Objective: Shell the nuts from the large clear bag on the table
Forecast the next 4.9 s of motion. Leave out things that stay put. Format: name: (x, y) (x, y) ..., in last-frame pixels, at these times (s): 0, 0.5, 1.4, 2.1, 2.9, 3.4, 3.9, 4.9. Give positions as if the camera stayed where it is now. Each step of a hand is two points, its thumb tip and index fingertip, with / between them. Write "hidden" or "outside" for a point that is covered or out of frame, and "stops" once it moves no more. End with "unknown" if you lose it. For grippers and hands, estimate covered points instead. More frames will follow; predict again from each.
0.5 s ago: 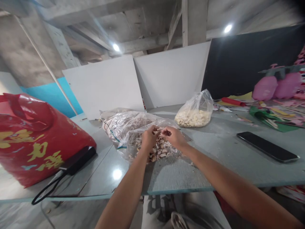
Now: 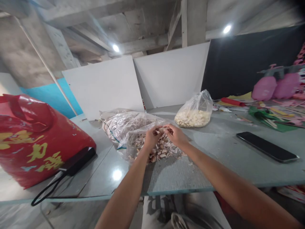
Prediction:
left hand: (163, 132)/(162, 128) (164, 133)/(164, 128) (164, 131)/(164, 127) (163, 132)/(164, 128) (165, 132)/(166, 131) (157, 126)/(156, 121) (163, 129)/(163, 126) (163, 134)/(166, 129)
right hand: (165, 130)/(163, 128) (165, 131)/(162, 134) (167, 132)/(165, 132) (166, 130)/(163, 129) (169, 132)/(166, 132) (169, 129)/(166, 130) (164, 130)/(163, 129) (167, 132)/(165, 135)

